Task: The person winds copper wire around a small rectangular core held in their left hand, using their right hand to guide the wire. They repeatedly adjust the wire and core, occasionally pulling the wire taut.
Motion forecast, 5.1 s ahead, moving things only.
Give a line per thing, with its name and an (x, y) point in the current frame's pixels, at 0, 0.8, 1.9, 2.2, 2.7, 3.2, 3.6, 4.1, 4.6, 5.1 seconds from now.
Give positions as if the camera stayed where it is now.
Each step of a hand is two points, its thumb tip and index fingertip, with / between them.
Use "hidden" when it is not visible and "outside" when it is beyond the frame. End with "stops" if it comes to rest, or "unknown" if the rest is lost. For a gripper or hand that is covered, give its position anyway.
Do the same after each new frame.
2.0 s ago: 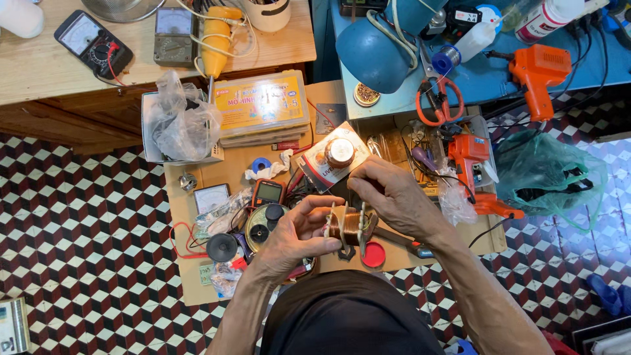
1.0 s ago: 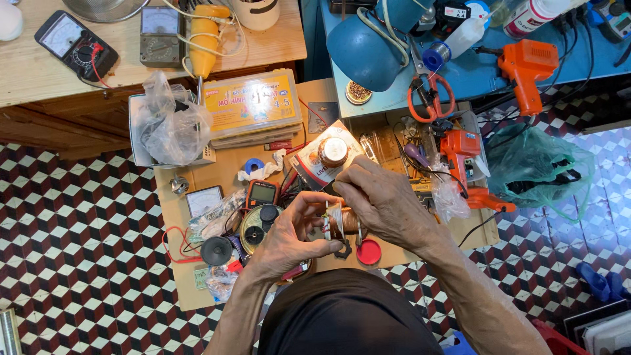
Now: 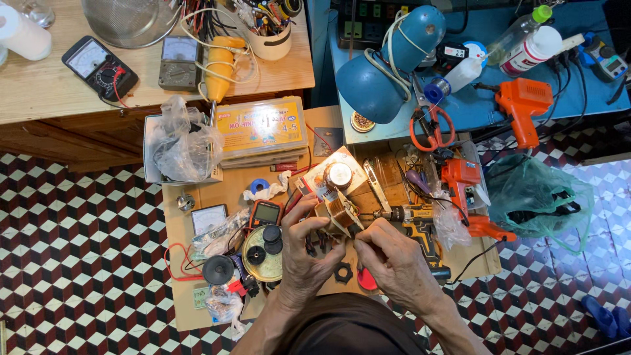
small rectangular bobbin core with copper winding: (340, 214) (339, 215) (345, 217) (348, 215) (346, 233) (328, 226) (321, 243) (332, 287) (297, 286) outside
thin copper wire strand: (354, 238) (357, 244) (357, 243) (356, 242) (382, 217) (371, 233) (359, 241) (354, 291) outside (429, 329)
left hand: (342, 238)/(321, 217) (345, 239)/(321, 212) (346, 247)/(335, 221) (343, 246)/(348, 225) (337, 253)/(337, 214) (333, 255)/(309, 217) (330, 268)/(301, 223) (327, 315)/(320, 264) (308, 306)/(278, 268) outside
right hand: (359, 246)/(359, 243) (361, 251)/(363, 250) (360, 252)/(364, 250) (358, 250)/(363, 247) (392, 217)/(391, 225) (377, 231)/(378, 232) (368, 274)/(377, 221) (367, 300)/(366, 290) outside (442, 330)/(440, 330)

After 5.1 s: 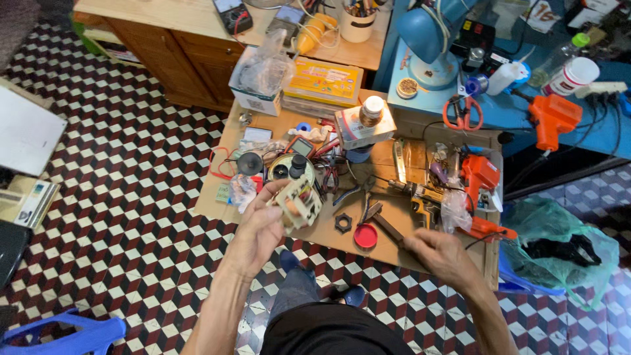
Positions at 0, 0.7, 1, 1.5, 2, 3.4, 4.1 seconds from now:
small rectangular bobbin core with copper winding: (298, 203) (260, 249) (256, 302) (228, 285) (178, 271) (228, 300) (238, 333)
thin copper wire strand: (399, 242) (271, 283) (289, 254) (291, 346) (335, 304) (262, 346) (247, 286)
left hand: (277, 211)/(288, 184) (259, 268)/(250, 220) (235, 333)/(256, 276) (220, 312)/(230, 263) (145, 278)/(179, 246) (228, 326)/(210, 309) (228, 352)/(221, 345)
right hand: (411, 242)/(409, 250) (267, 286)/(274, 249) (300, 266)/(303, 257) (308, 345)/(298, 347) (343, 302)/(338, 308) outside/(270, 343) (257, 303)/(259, 285)

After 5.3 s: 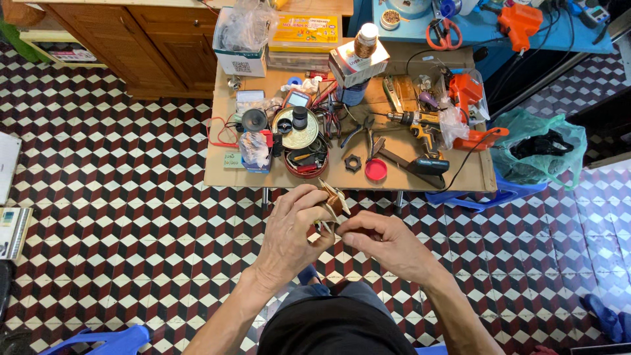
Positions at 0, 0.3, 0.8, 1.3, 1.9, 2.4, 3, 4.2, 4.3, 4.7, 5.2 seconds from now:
small rectangular bobbin core with copper winding: (332, 205) (333, 211) (317, 208) (309, 252) (264, 249) outside (198, 337) outside outside (151, 310) outside
thin copper wire strand: (338, 232) (352, 212) (355, 240) (408, 211) (415, 307) (426, 289) hidden outside (227, 319) outside (286, 308)
left hand: (327, 225)/(325, 209) (325, 236)/(328, 216) (310, 231)/(310, 214) (301, 277)/(318, 243) (277, 265)/(247, 240) outside outside/(184, 312) outside outside (159, 333)/(137, 285) outside
right hand: (347, 236)/(340, 232) (358, 218)/(353, 213) (362, 244)/(359, 245) (420, 208)/(411, 216) (429, 304)/(420, 311) (433, 281)/(426, 288) (341, 349)/(342, 294) outside (234, 339)/(241, 324) outside (288, 301)/(283, 315)

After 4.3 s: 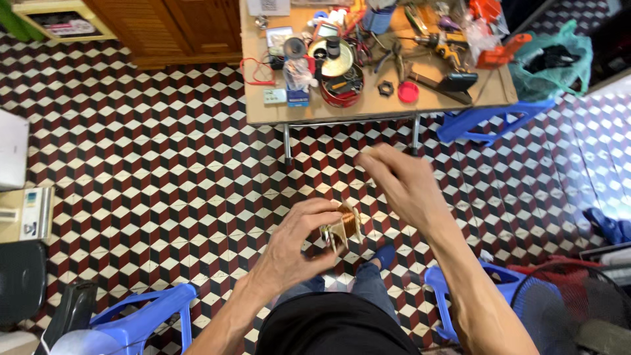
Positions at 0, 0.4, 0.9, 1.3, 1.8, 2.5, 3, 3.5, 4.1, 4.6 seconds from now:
small rectangular bobbin core with copper winding: (342, 227) (286, 166) (307, 262) (278, 109) (309, 54) (321, 13) (303, 24) (296, 51) (308, 27) (306, 32)
thin copper wire strand: (358, 159) (377, 233) (387, 167) (385, 182) (366, 128) (330, 30) outside outside (339, 96) (343, 150)
left hand: (340, 251)/(338, 215) (297, 183)/(269, 147) (291, 284)/(315, 235) (271, 112)/(270, 90) (310, 68)/(307, 39) (315, 28)/outside (290, 37)/(314, 10) (285, 63)/(306, 40) (303, 39)/(315, 11) (298, 42)/(316, 13)
right hand: (372, 167)/(367, 165) (388, 239)/(375, 241) (391, 159)/(384, 176) (389, 177)/(382, 191) (367, 121)/(379, 94) (331, 36)/(334, 37) outside (367, 6)/(372, 6) (340, 97)/(340, 103) (340, 147)/(341, 154)

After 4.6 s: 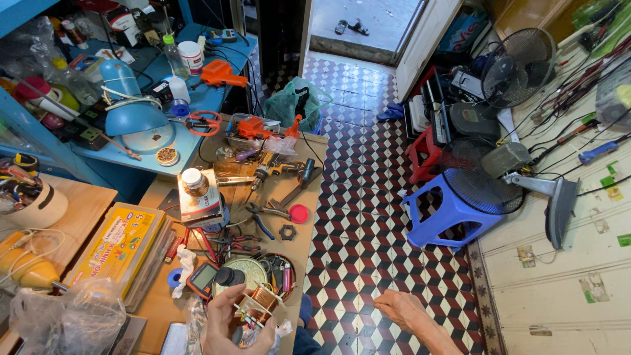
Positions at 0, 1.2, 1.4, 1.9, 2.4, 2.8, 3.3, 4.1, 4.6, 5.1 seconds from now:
small rectangular bobbin core with copper winding: (258, 307) (273, 301) (268, 301) (262, 291) (257, 291) (260, 295) (288, 326) outside (365, 324) (403, 327)
thin copper wire strand: (373, 302) (304, 305) (303, 304) (307, 299) (313, 299) (299, 287) (284, 256) (406, 246) (453, 284) (465, 292)
left hand: (269, 321)/(238, 286) (283, 318)/(255, 282) (281, 313)/(250, 284) (279, 304)/(244, 278) (275, 307)/(253, 285) (270, 313)/(259, 287) (305, 342)/(271, 317) outside/(346, 346) (379, 341)/(347, 316) (422, 342)/(382, 316)
right hand: (373, 304)/(373, 304) (311, 312)/(310, 301) (312, 308)/(307, 305) (315, 304)/(312, 298) (320, 303)/(315, 295) (305, 290)/(304, 281) (285, 255)/(286, 252) (415, 250)/(407, 253) (454, 284)/(456, 293) (467, 303)/(458, 285)

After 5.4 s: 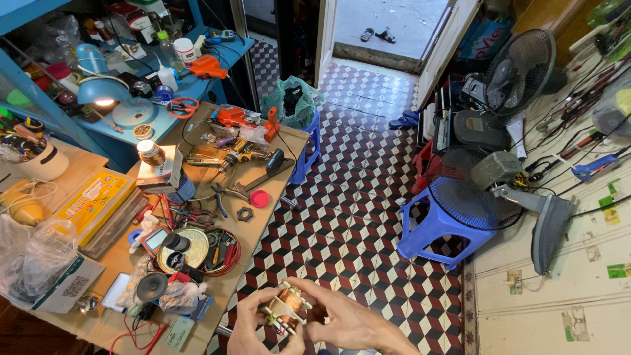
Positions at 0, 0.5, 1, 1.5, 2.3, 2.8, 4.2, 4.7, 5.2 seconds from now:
small rectangular bobbin core with copper winding: (287, 308) (252, 298) (280, 322) (275, 328) (231, 289) (224, 277) (203, 289) (220, 293) (226, 297)
thin copper wire strand: (339, 290) (283, 296) (280, 269) (291, 263) (317, 303) (315, 308) (316, 303) (283, 301) hidden
left hand: (298, 327)/(271, 288) (270, 309)/(232, 279) (288, 339)/(272, 299) (283, 344)/(257, 308) (243, 299)/(206, 282) (224, 287)/(209, 272) (222, 298)/(187, 283) (238, 305)/(204, 292) (242, 311)/(218, 301)
right hand: (311, 328)/(290, 283) (292, 301)/(288, 299) (286, 272)/(282, 268) (294, 262)/(295, 268) (321, 305)/(321, 312) (319, 308)/(317, 313) (323, 302)/(319, 305) (291, 303)/(287, 301) (279, 307)/(270, 276)

